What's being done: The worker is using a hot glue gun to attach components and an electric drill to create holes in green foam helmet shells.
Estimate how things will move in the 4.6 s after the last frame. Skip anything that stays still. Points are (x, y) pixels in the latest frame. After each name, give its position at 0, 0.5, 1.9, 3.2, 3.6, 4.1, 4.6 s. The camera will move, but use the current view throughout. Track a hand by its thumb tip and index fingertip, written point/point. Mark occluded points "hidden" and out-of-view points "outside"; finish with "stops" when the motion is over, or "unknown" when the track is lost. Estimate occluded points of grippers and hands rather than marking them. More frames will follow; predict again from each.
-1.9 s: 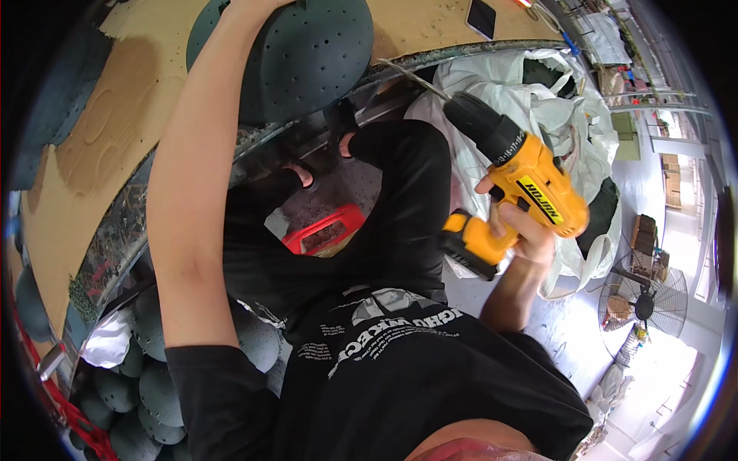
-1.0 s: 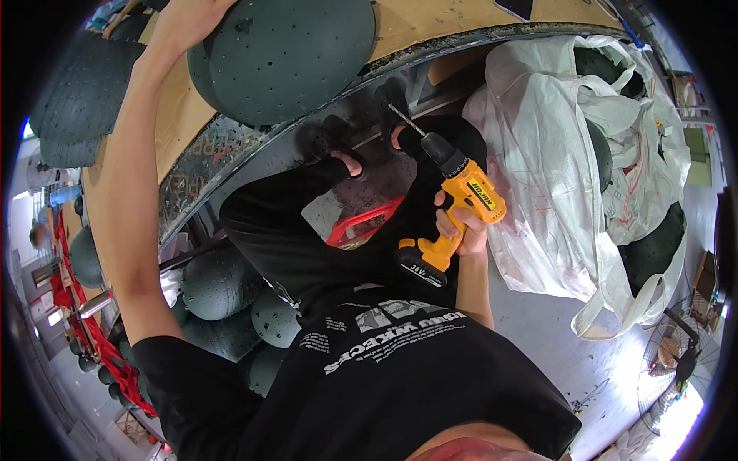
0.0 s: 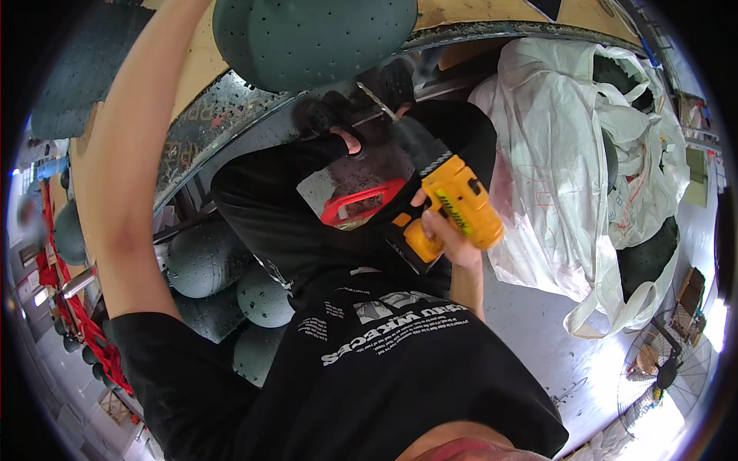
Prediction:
yellow cordless drill: (452, 198) (431, 194) (400, 159) (488, 144) (444, 106) (511, 167) (483, 145)
green perforated helmet shell: (314, 32) (319, 36) (329, 29) (342, 22) (347, 31) (341, 28) (340, 32)
right hand: (428, 214)/(434, 178) (414, 200)/(437, 155) (386, 171)/(417, 121) (453, 179)/(458, 109) (432, 149)/(425, 89) (474, 211)/(484, 127) (446, 180)/(447, 110)

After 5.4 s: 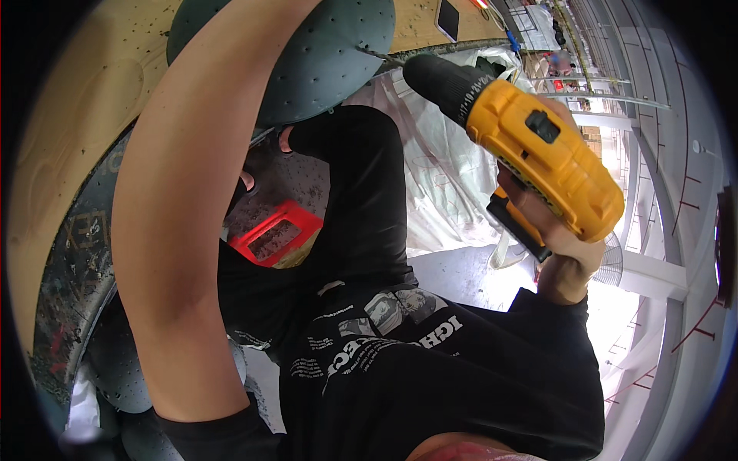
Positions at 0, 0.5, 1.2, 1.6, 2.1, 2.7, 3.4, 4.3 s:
yellow cordless drill: (533, 156) (527, 178) (406, 179) stops
green perforated helmet shell: (314, 52) (303, 49) (349, 43) (341, 37) (341, 37) (322, 19) (373, 28) (332, 39)
left hand: outside outside (348, 41)/(352, 10) (331, 28)/(330, 23) (304, 178)/(292, 152) (198, 127)/(228, 52) (237, 178)/(254, 67) (198, 183)/(229, 69)
right hand: (510, 181)/(512, 130) (495, 196)/(516, 139) (411, 191)/(385, 170) stops

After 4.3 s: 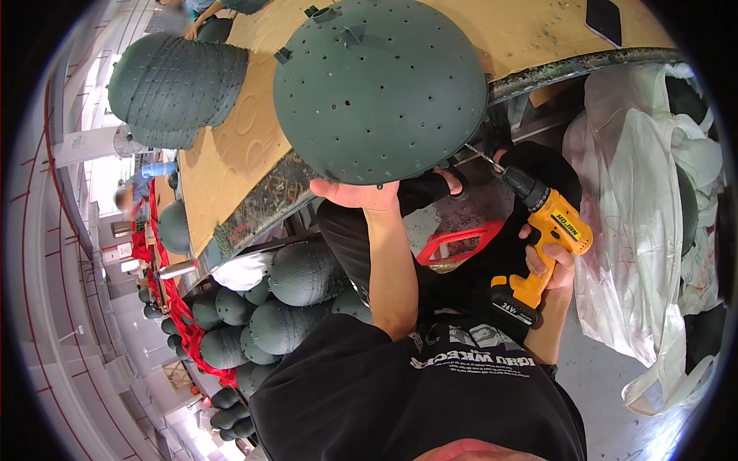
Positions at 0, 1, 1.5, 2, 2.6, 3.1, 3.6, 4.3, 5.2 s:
green perforated helmet shell: (379, 91) (391, 102) (396, 106) (394, 112) (387, 98) (371, 74) (369, 70) (361, 76) (289, 133)
left hand: (309, 188)/(325, 123) (346, 181)/(360, 138) (361, 176)/(391, 142) (352, 179)/(376, 143) (360, 186)/(365, 150) (345, 159)/(345, 112) (374, 147)/(355, 92) (349, 162)/(332, 100) (311, 213)/(275, 155)
right hand: (548, 248)/(536, 213) (550, 247)/(536, 213) (549, 248)/(536, 211) (549, 247)/(535, 213) (547, 249)/(527, 225) (544, 246)/(532, 213) (548, 249)/(536, 215) (547, 248)/(534, 215) (560, 254)/(547, 212)

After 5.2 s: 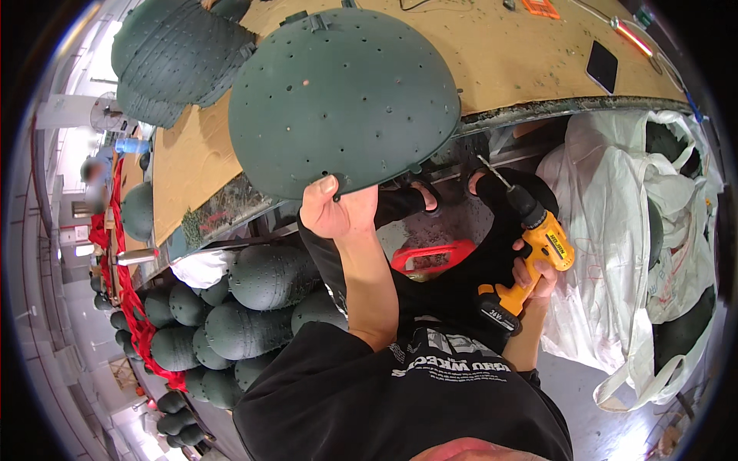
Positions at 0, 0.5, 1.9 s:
yellow cordless drill: (541, 248) (618, 194) (565, 29)
green perforated helmet shell: (344, 103) (272, 173) (253, 194)
left hand: (328, 195)/(307, 127) (296, 255)/(267, 200) (281, 278)/(258, 243)
right hand: (540, 264)/(528, 228) (596, 188)/(597, 149) (500, 213)/(523, 197)

